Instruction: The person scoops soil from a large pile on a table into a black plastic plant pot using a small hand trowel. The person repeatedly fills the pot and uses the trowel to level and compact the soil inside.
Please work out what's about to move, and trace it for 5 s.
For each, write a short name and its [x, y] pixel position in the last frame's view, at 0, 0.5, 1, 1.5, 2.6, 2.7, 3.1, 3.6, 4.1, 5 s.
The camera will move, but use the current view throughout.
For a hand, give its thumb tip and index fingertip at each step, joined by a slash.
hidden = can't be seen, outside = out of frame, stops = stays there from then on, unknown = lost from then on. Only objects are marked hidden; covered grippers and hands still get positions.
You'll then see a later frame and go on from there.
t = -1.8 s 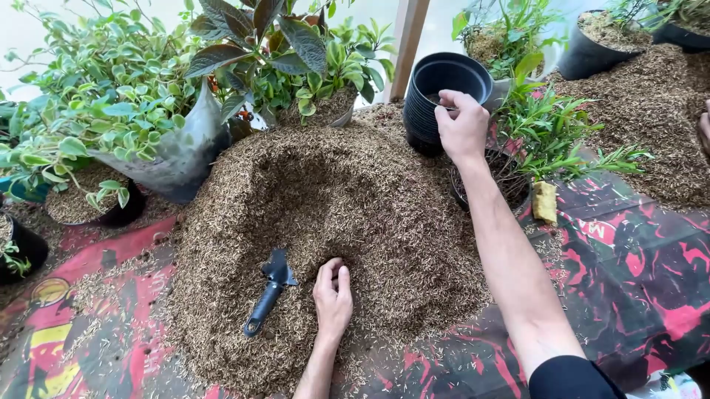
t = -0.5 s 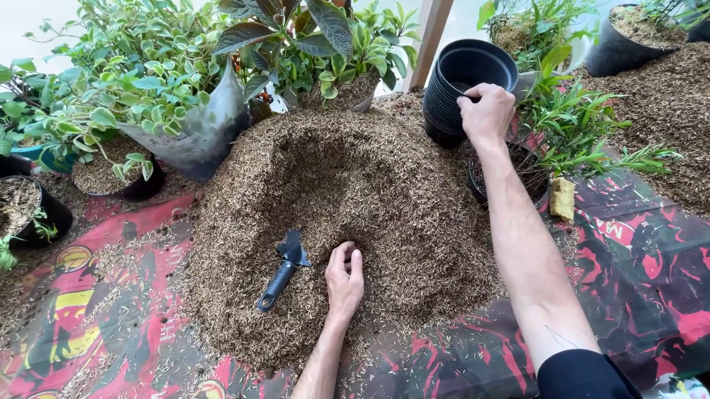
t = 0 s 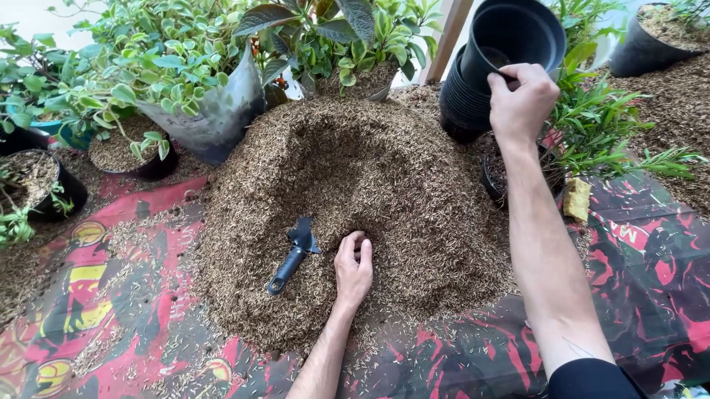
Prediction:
black plastic plant pot: [513, 47] [415, 125] [364, 238] [357, 254] [360, 259] stops
small dark hand trowel: [294, 255] [294, 255] [294, 255] [294, 255] [284, 245] [283, 241] [290, 244] [296, 244] [289, 238] [298, 243]
left hand: [365, 242]/[364, 234] [362, 240]/[361, 232] [302, 247]/[320, 232] [314, 258]/[318, 240] [290, 259]/[281, 256] [281, 259]/[275, 252] [278, 272]/[270, 268] [297, 257]/[292, 255] [286, 254]/[282, 250] [298, 255]/[291, 253]
right hand: [493, 77]/[500, 71] [419, 172]/[421, 168] [378, 283]/[377, 281] [371, 291]/[370, 293] [390, 264]/[390, 234] stops

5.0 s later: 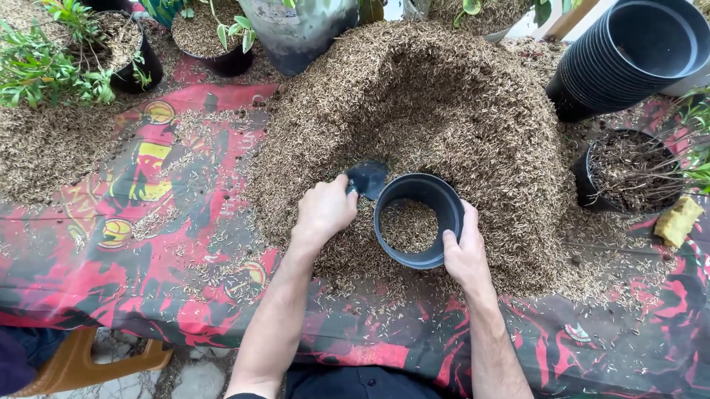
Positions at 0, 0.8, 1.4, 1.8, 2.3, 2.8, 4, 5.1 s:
small dark hand trowel: [357, 183] [363, 179] [372, 182] [342, 198] [367, 177] [368, 175] [375, 170] [368, 177]
left hand: [356, 195]/[348, 191] [364, 190]/[356, 187] [353, 202]/[353, 190] [330, 215]/[320, 214] [364, 189]/[355, 190] [354, 194]/[352, 189] [369, 183]/[361, 189] [363, 185]/[353, 185]

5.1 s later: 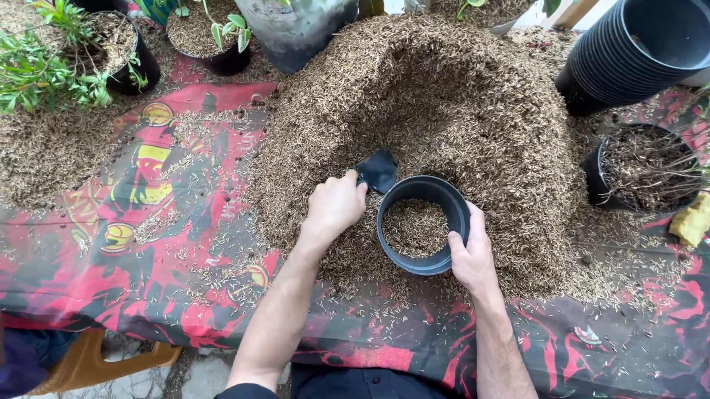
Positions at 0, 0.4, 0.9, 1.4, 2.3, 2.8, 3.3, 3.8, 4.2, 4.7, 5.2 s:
small dark hand trowel: [371, 176] [373, 170] [365, 180] [351, 192] [377, 172] [369, 189] [361, 184] [370, 175] [369, 171] [353, 182] [371, 174]
left hand: [365, 185]/[355, 185] [366, 183]/[361, 187] [340, 203]/[336, 199] [338, 206]/[329, 206] [371, 182]/[365, 185] [345, 216]/[337, 213] [355, 197]/[346, 198] [364, 186]/[356, 189] [357, 191]/[353, 193] [333, 206]/[325, 209] [367, 184]/[354, 187]

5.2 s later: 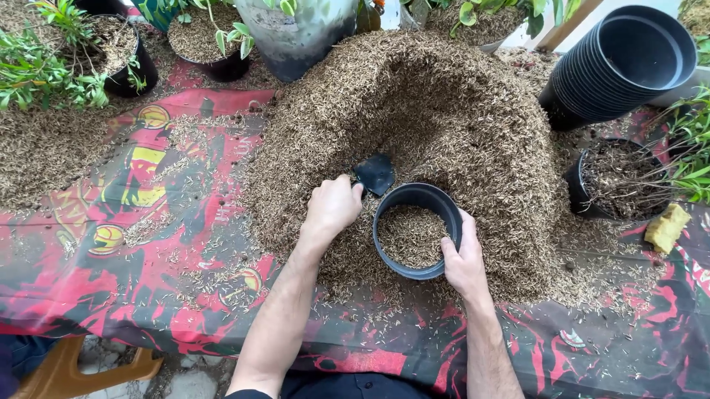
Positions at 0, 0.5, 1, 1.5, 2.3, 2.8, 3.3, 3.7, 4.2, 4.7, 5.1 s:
small dark hand trowel: [367, 180] [368, 180] [370, 179] [374, 178] [375, 180] [375, 180] [385, 175] [380, 199] [361, 188] [373, 183] [377, 182]
left hand: [363, 189]/[350, 192] [359, 190]/[351, 201] [361, 191]/[353, 201] [368, 185]/[360, 198] [369, 193]/[363, 206] [366, 193]/[363, 203] [371, 185]/[369, 195] [348, 216]/[346, 211] [353, 197]/[345, 204] [364, 194]/[359, 205] [358, 198]/[354, 199]

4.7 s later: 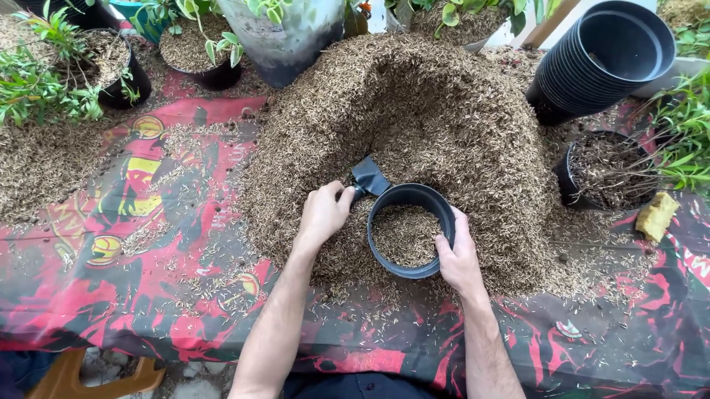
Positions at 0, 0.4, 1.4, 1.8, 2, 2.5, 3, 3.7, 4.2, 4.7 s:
small dark hand trowel: [364, 183] [366, 181] [351, 191] [352, 190] [348, 187] [355, 197] [327, 216] [351, 193] [352, 199] [324, 219]
left hand: [356, 194]/[351, 205] [348, 197]/[344, 199] [348, 197]/[336, 201] [349, 198]/[341, 206] [341, 197]/[334, 204] [331, 217]/[323, 218] [316, 224]/[304, 235] [345, 201]/[339, 210] [327, 220]/[319, 224] [310, 229]/[301, 238]

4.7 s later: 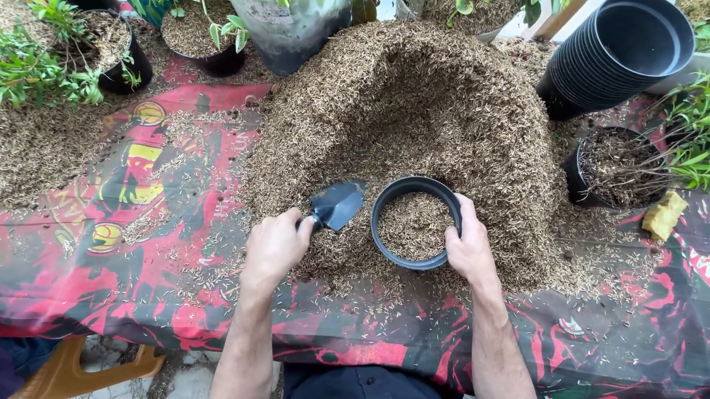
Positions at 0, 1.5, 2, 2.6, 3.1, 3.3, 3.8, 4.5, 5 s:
black plastic plant pot: [416, 223] [417, 209] stops
small dark hand trowel: [327, 211] [362, 198] [333, 203] [353, 187] [362, 185] [350, 187] [335, 209] [348, 181] [361, 185]
left hand: [314, 221]/[304, 230] [339, 215]/[327, 217] [321, 211]/[310, 219] [350, 191]/[343, 202] [341, 200]/[328, 205] [326, 207]/[316, 215] [323, 221]/[313, 231] [338, 191]/[332, 201] [335, 207]/[326, 208]
right hand: [450, 234]/[448, 197] [443, 211]/[439, 181] [443, 208]/[439, 179] [444, 207]/[447, 183] [446, 215]/[443, 187] stops

